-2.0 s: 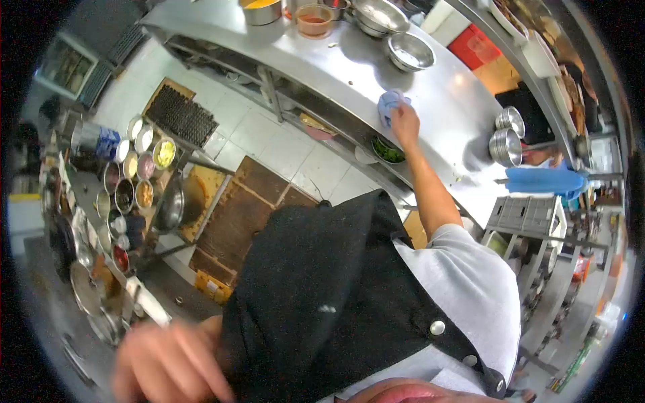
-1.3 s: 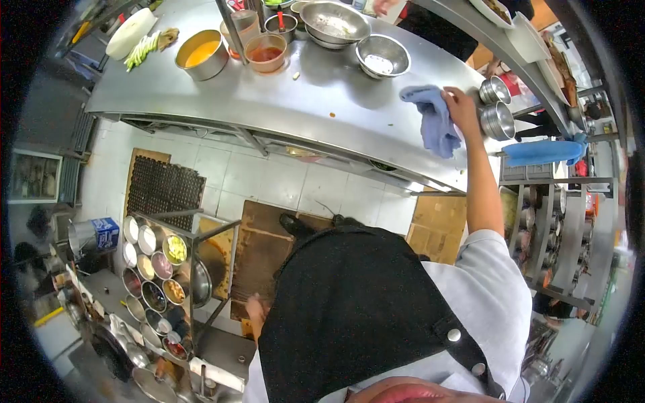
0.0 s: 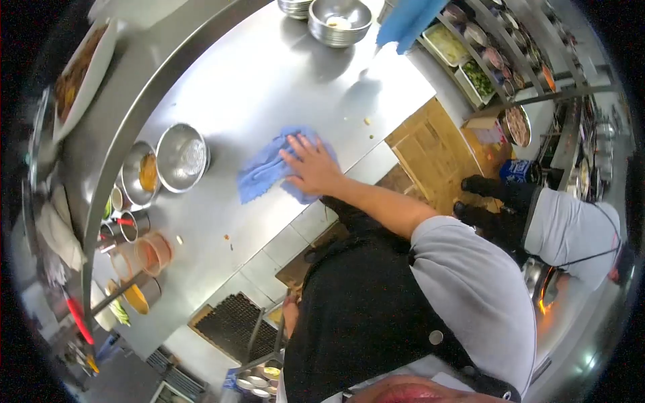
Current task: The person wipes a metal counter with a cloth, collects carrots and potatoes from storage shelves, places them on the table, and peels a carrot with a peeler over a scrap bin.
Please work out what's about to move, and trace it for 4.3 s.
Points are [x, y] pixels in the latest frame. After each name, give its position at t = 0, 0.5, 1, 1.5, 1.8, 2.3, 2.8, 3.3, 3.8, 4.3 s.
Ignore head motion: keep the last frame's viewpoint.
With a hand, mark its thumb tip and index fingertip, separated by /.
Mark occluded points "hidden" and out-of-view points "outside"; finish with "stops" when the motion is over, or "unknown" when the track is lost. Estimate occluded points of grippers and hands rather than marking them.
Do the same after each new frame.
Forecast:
blue cloth: [277, 166] [320, 98] [206, 274] [223, 256] [219, 217] [161, 225] [201, 274] [210, 248] [328, 102] [392, 72]
small pale vegetable piece: [179, 240] [179, 240] [179, 240] [179, 240] [179, 240] [203, 281] hidden hidden hidden hidden
left hand: [295, 295]/[298, 296] [291, 296]/[294, 295] [338, 330]/[341, 330] [261, 325]/[263, 325] [185, 264]/[181, 265] [203, 289]/[204, 287] [281, 383]/[282, 383] [327, 328]/[325, 327] [330, 301]/[332, 301] [360, 165]/[376, 161]
right hand: [290, 177]/[284, 154] [323, 93]/[318, 78] [227, 289]/[216, 284] [213, 244]/[209, 238] [219, 229]/[209, 209] [168, 231]/[156, 229] [212, 281]/[198, 281] [223, 261]/[208, 251] [329, 107]/[316, 97] [397, 79]/[388, 68]

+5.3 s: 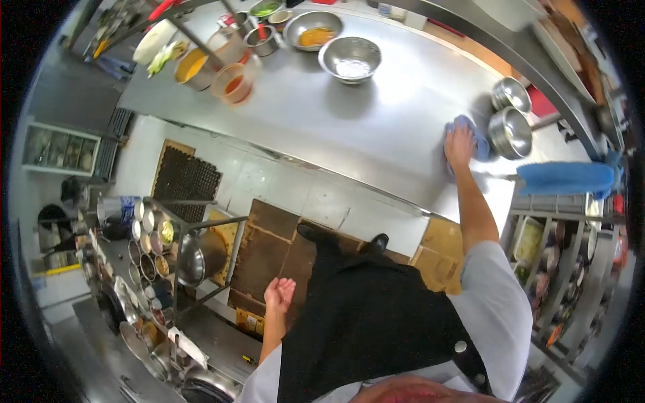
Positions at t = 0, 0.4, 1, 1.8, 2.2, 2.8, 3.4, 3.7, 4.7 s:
blue cloth: [467, 137] [268, 131] [290, 133] hidden hidden hidden hidden hidden hidden
left hand: [275, 276]/[284, 279] [254, 281]/[259, 284] [201, 255]/[205, 258] [51, 274]/[49, 271] unknown
right hand: [448, 136]/[455, 125] [265, 150]/[258, 142] [276, 129]/[284, 119] [138, 119]/[141, 116] [126, 117]/[130, 113] [115, 118]/[119, 115] [85, 157]/[86, 157] [105, 145]/[108, 144] [69, 153]/[70, 153]

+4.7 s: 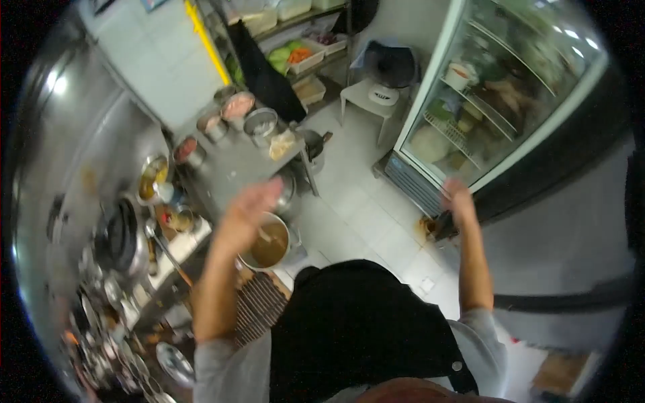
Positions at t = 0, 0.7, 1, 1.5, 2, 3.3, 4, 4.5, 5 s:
left hand: [274, 207]/[278, 193] [258, 83]/[284, 26] [287, 39]/[305, 2] outside [330, 163]/[327, 166] [337, 155]/[328, 157] [324, 168]/[311, 170] [322, 171]/[310, 173] [320, 172]/[309, 174]
right hand: [441, 195]/[441, 194] [438, 13]/outside outside outside [348, 122]/[348, 125] [337, 127]/[338, 129] [279, 107]/[278, 109] [274, 108]/[273, 110] [278, 104]/[277, 105]

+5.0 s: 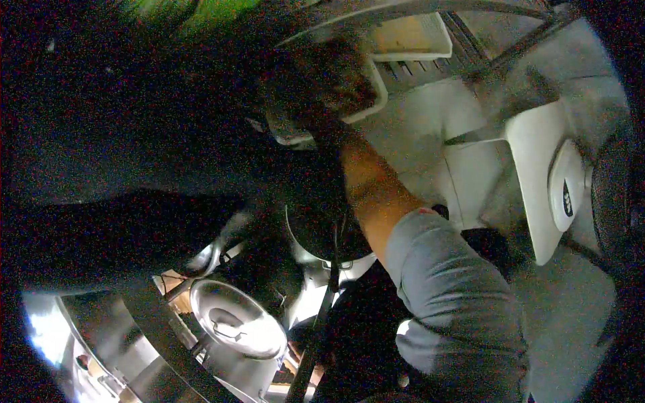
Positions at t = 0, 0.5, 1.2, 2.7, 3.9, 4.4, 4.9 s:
green plastic bag of potatoes: hidden [290, 70] [492, 329] [368, 399] [373, 394] [375, 383] [389, 402]
left hand: [336, 349]/[315, 336] [346, 363]/[326, 348] outside/[353, 399] outside outside outside outside
right hand: [277, 75]/[275, 76] [292, 72]/[286, 74] [498, 359]/[495, 349] outside outside unknown

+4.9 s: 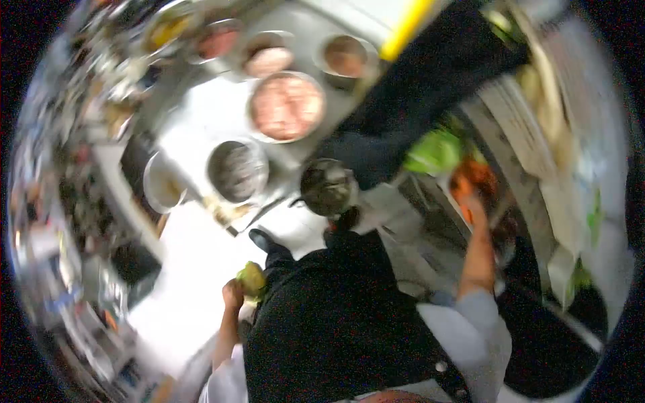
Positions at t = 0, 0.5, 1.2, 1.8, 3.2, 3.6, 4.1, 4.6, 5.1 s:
green plastic bag of potatoes: [251, 280] [240, 304] [230, 328] [194, 318] [64, 256] [64, 258] [68, 257] [74, 260] [70, 262]
bunch of carrots: [465, 196] [385, 241] [202, 228] [123, 215] [72, 230] [69, 237] stops
left hand: [242, 280]/[240, 285] [231, 314]/[233, 315] [222, 335]/[226, 336] [187, 322]/[192, 324] [72, 251]/[72, 254] [62, 258]/[61, 261] [67, 264]/[65, 265] [80, 272]/[80, 273] [73, 271]/[76, 274]
right hand: [462, 183]/[466, 178] [325, 231]/[330, 221] [177, 248]/[179, 241] [103, 242]/[104, 237] [59, 245]/[60, 242] [62, 251]/[61, 252] [67, 261]/[68, 261] [60, 255]/[61, 255] [61, 253]/[60, 255]

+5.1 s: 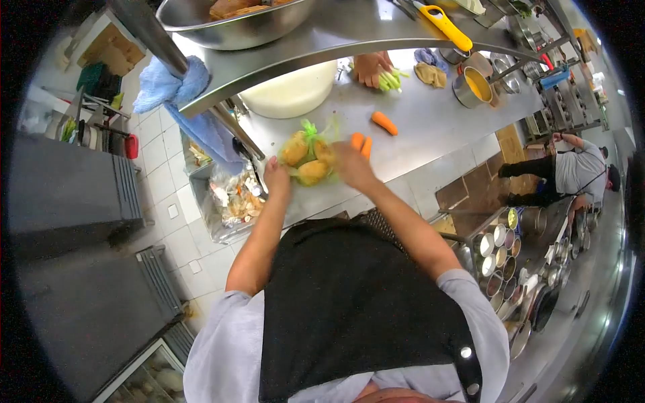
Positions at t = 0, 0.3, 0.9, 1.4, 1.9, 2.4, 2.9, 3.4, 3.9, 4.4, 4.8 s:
left hand: [283, 165]/[276, 155] [287, 179]/[276, 171] [436, 227]/[434, 221] [467, 139]/[464, 135] [464, 49]/[465, 46] [455, 45]/[452, 42] [449, 28]/[442, 28] [447, 41]/[442, 40] [466, 201]/[462, 197] [471, 153]/[473, 144] [431, 45]/[434, 16]
right hand: [341, 158]/[341, 139] [358, 170]/[363, 148] [440, 240]/[435, 234] [473, 203]/[469, 200] [485, 186]/[484, 187] [484, 182]/[481, 185] [483, 180]/[482, 183] [479, 182]/[477, 183] [475, 206]/[473, 201] unknown

